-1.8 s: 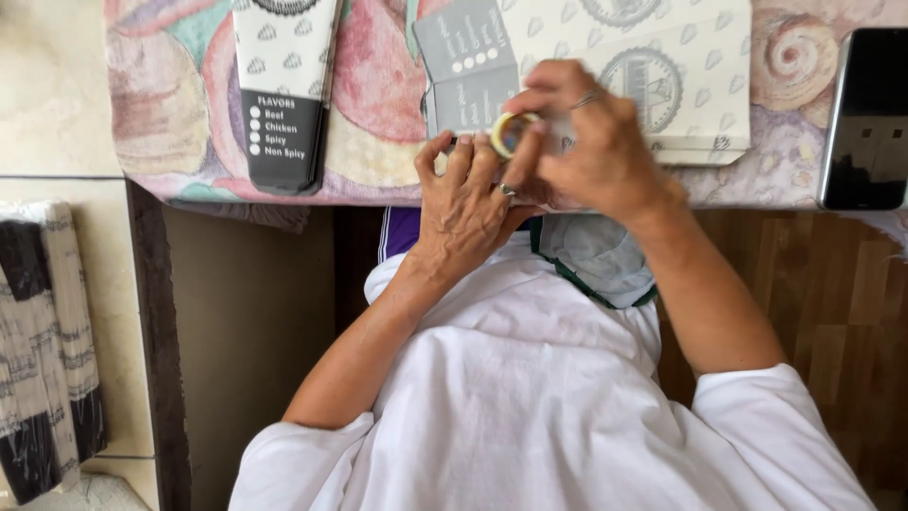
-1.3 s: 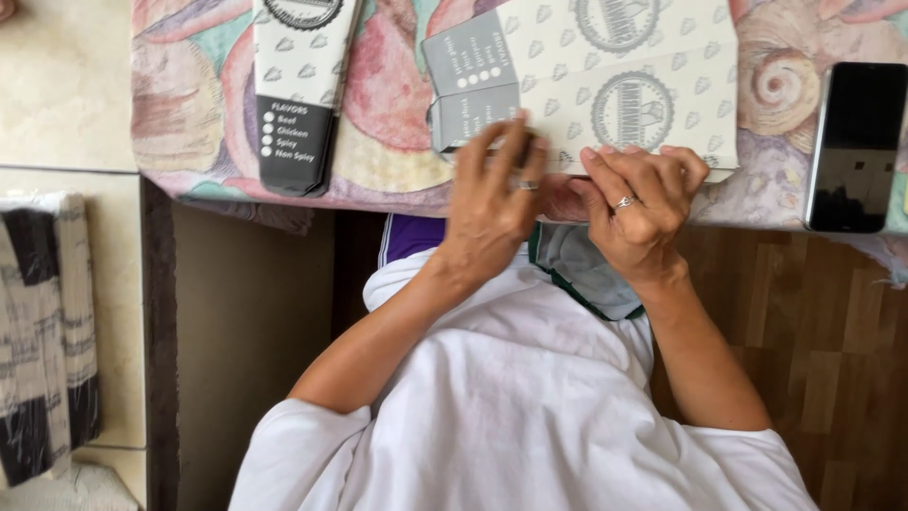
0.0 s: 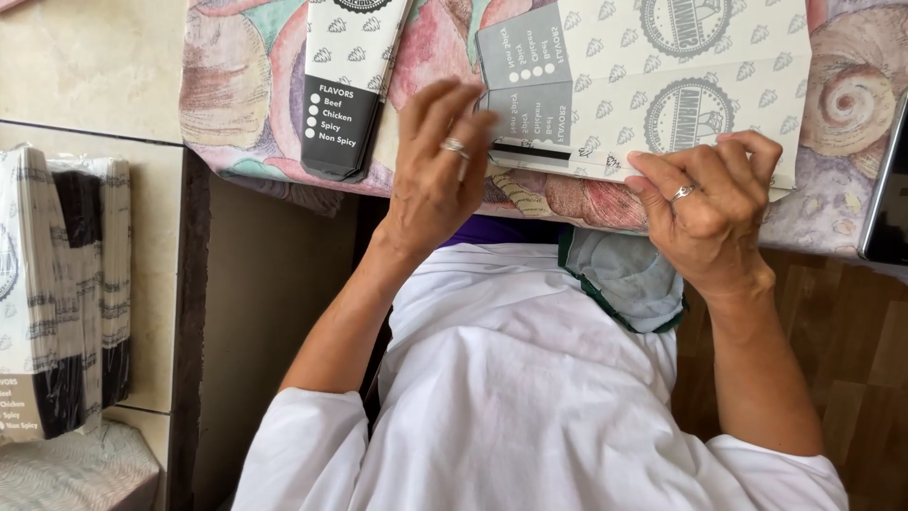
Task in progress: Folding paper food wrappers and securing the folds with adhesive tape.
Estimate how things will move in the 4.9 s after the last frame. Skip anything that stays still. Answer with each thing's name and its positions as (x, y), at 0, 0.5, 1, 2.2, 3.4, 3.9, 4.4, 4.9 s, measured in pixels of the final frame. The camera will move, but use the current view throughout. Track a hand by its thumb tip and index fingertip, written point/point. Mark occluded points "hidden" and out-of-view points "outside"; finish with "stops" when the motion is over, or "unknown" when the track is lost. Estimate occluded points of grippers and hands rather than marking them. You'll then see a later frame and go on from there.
printed shawarma paper wrapper: (645, 78) (648, 77) (653, 67) (726, 5) (669, 72) (662, 97) (672, 90) (675, 96)
left hand: (478, 133)/(490, 115) (518, 142)/(491, 162) (571, 186)/(573, 161) (611, 208)/(592, 143) (625, 191)/(587, 103) (623, 189)/(566, 151) (533, 93)/(534, 102) (549, 91)/(554, 87)
right hand: (619, 170)/(630, 155) (617, 152)/(637, 163) (639, 138)/(654, 164) (709, 59)/(729, 102) unknown

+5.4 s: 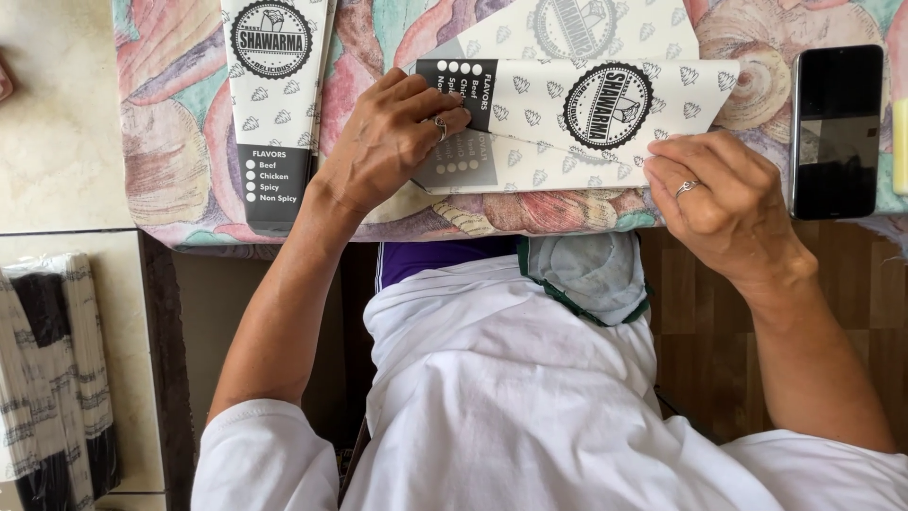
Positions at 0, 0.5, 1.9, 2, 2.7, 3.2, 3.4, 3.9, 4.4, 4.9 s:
small yellow tape roll: (355, 157) (355, 157) (355, 157) (355, 157) (355, 157) (355, 157) (355, 157) (482, 99) (402, 79) (663, 62)
printed shawarma paper wrapper: (575, 105) (574, 107) (564, 110) (562, 109) (560, 111) (557, 106) (582, 100) (561, 109) (558, 102) (552, 109)
left hand: (446, 110)/(461, 115) (467, 128)/(469, 126) (477, 129)/(477, 138) (476, 132)/(479, 144) (560, 204)/(532, 134) (554, 215)/(557, 138) (552, 222)/(522, 162) (554, 246)/(551, 144) (552, 240)/(548, 148) (556, 238)/(557, 138)
right hand: (653, 156)/(653, 159) (675, 141)/(670, 164) (650, 152)/(647, 166) (643, 156)/(626, 156) (589, 212)/(607, 165) (591, 164)/(619, 147) (425, 155)/(415, 130) (485, 107)/(460, 96) (406, 95)/(393, 70) (650, 70)/(652, 50)

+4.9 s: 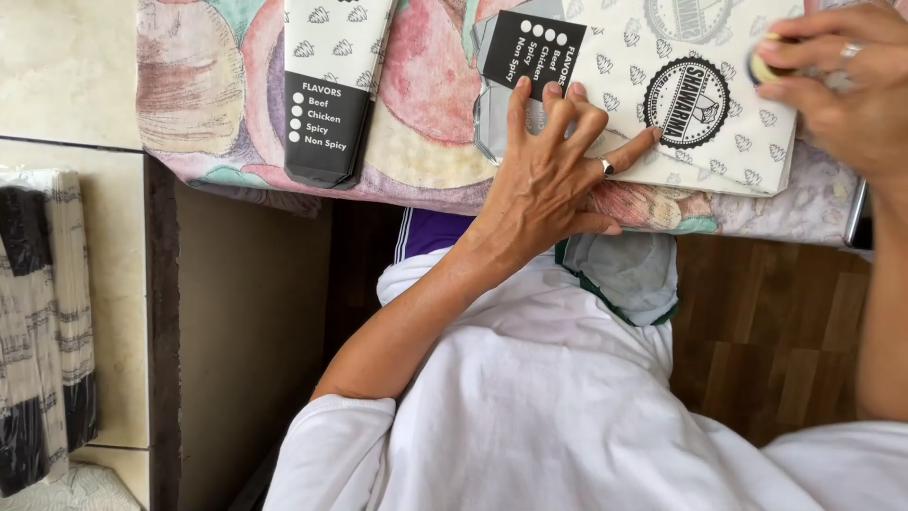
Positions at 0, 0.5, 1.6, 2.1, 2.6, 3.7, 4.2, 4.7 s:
small yellow tape roll: (770, 61) (493, 33) (581, 46) (836, 88) (839, 88) (853, 89) stops
printed shawarma paper wrapper: (653, 92) (675, 99) (663, 111) (680, 106) (720, 36) (375, 45) stops
printed shawarma paper wrapper: (660, 21) (660, 21) (660, 21) (660, 21) (660, 21) (660, 21) (659, 76) (656, 77)
left hand: (620, 231)/(659, 125) (623, 232)/(609, 150) (617, 244)/(660, 134) (596, 140)/(673, 121) (563, 42)/(657, 43) (430, 92)/(372, 15) (511, 174)/(505, 83) (516, 173)/(500, 93)
right hand: (752, 67)/(764, 45) (500, 47)/(486, 24) (584, 62)/(584, 40) (815, 100)/(837, 62) (822, 98)/(883, 57) (697, 169)/(727, 137) (720, 206)/(791, 153) (722, 200)/(786, 158)

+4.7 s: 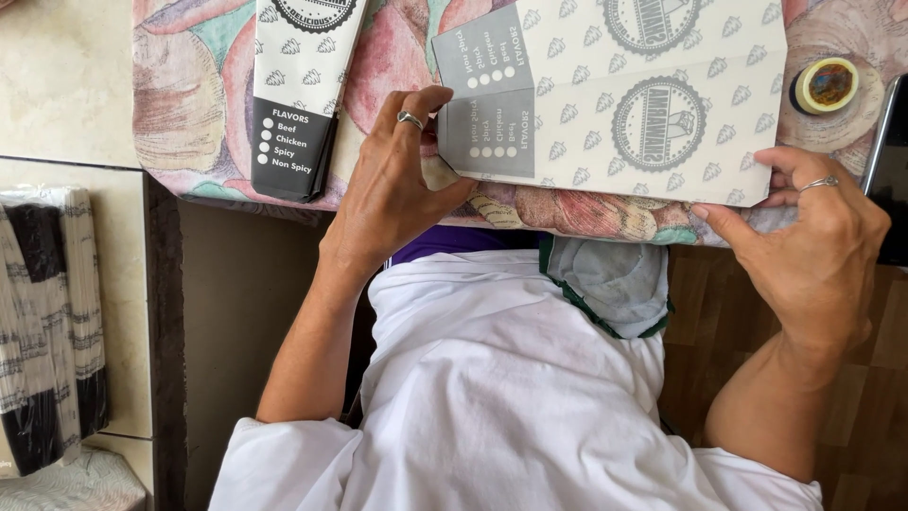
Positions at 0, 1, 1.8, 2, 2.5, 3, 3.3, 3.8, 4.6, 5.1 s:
printed shawarma paper wrapper: (617, 80) (622, 80) (629, 80) (604, 85) (579, 91) (573, 96) (573, 98) (566, 102) stops
left hand: (472, 180)/(445, 103) (484, 176)/(453, 124) (486, 175)/(459, 132) (484, 177)/(456, 135) (482, 179)/(459, 133) (481, 169)/(457, 136) (492, 181)/(457, 132) (482, 165)/(456, 134) (468, 164)/(458, 135) (470, 169)/(458, 133)
right hand: (700, 205)/(763, 161) (709, 201)/(767, 177) (620, 183)/(633, 168) (593, 167)/(598, 168) (584, 172)/(595, 168) (580, 175)/(593, 170) (589, 156)/(595, 167) (589, 151)/(595, 164) (569, 179)/(589, 168) (569, 179)/(589, 168)

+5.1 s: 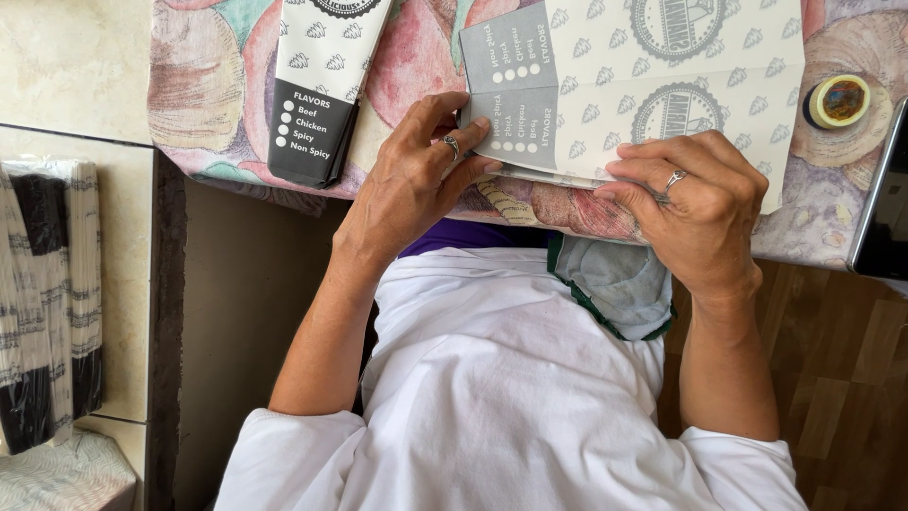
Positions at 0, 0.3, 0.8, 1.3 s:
right hand: (590, 177)/(612, 167) (597, 165)/(613, 164) (597, 163)/(614, 164) (597, 157)/(618, 162)

